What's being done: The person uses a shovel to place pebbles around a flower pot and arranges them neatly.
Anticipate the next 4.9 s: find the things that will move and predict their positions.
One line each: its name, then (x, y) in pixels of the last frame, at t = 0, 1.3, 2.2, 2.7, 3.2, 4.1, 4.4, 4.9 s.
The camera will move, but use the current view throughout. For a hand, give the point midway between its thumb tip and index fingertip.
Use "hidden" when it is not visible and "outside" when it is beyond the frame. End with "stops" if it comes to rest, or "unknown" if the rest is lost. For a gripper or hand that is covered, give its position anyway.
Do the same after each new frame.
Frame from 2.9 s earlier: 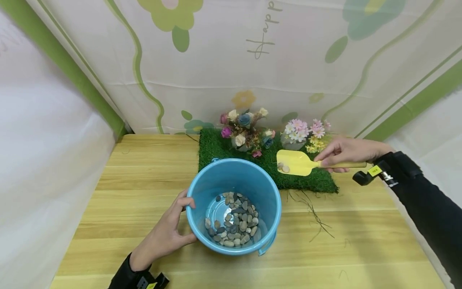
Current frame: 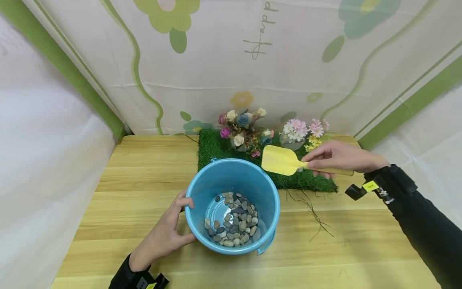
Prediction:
yellow shovel with wooden handle: (289, 162) (227, 187) (229, 202) (231, 210) (230, 211) (226, 212) (226, 212) (226, 217)
right hand: (309, 167) (245, 186) (234, 194) (243, 202) (242, 204) (240, 205) (240, 206) (240, 210)

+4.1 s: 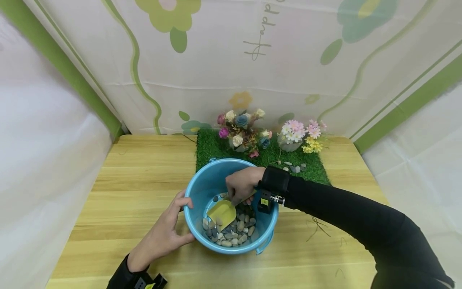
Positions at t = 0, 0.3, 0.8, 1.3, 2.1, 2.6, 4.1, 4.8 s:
yellow shovel with wooden handle: (224, 212) (225, 212) (225, 217) (224, 220) (224, 218) (225, 215) (246, 183) (273, 156)
beige pebble: (219, 222) (219, 222) (220, 229) (215, 236) (213, 235) (213, 234) (230, 193) (257, 157)
right hand: (239, 205) (239, 206) (239, 210) (239, 211) (239, 209) (241, 204) (264, 179) (290, 159)

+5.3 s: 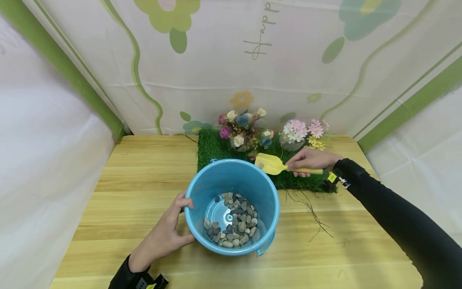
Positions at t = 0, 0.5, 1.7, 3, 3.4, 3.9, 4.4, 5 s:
yellow shovel with wooden handle: (276, 166) (272, 168) (278, 168) (259, 159) (242, 176) (231, 198) (228, 206) (224, 215)
right hand: (289, 169) (282, 171) (290, 172) (278, 165) (261, 179) (248, 196) (241, 202) (238, 208)

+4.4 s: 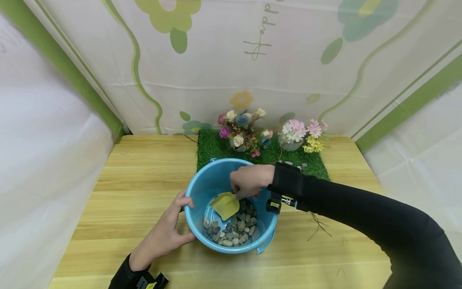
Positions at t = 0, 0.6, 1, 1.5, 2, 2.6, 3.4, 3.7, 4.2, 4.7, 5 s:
yellow shovel with wooden handle: (228, 205) (224, 214) (223, 214) (222, 214) (222, 214) (222, 215) (222, 216) (221, 218) (221, 218) (224, 215) (226, 213)

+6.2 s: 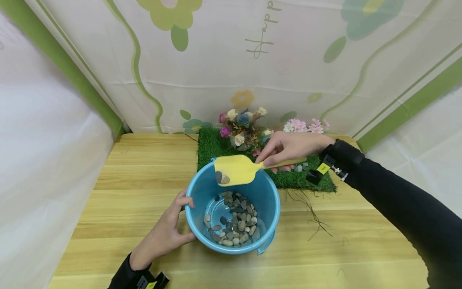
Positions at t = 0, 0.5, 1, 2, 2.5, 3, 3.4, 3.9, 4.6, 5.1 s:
yellow shovel with wooden handle: (245, 169) (257, 144) (257, 154) (256, 161) (253, 160) (260, 160) (260, 157) (253, 144) (232, 182) (227, 195)
dark gray and tan pebbles: (222, 178) (236, 145) (238, 154) hidden hidden hidden hidden hidden hidden hidden
right hand: (262, 166) (273, 148) (269, 157) (266, 168) (263, 166) (273, 163) (275, 158) (272, 148) (249, 177) (241, 192)

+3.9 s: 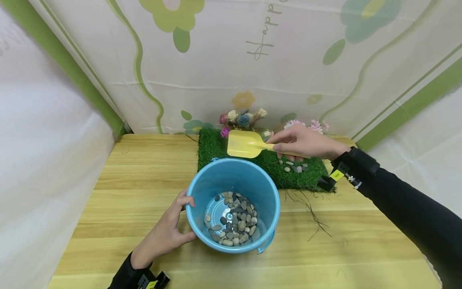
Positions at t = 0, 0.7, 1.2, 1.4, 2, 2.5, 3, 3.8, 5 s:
yellow shovel with wooden handle: (253, 144) (233, 181) (227, 195) (226, 201) (231, 207) (228, 211) (223, 217) stops
dark gray and white pebbles: (223, 222) (223, 222) (223, 222) (223, 222) (223, 222) (222, 226) (216, 233) (211, 233) (215, 237)
right hand: (272, 149) (249, 177) (241, 192) (239, 197) (242, 201) (237, 206) (237, 210) (237, 211) (237, 206)

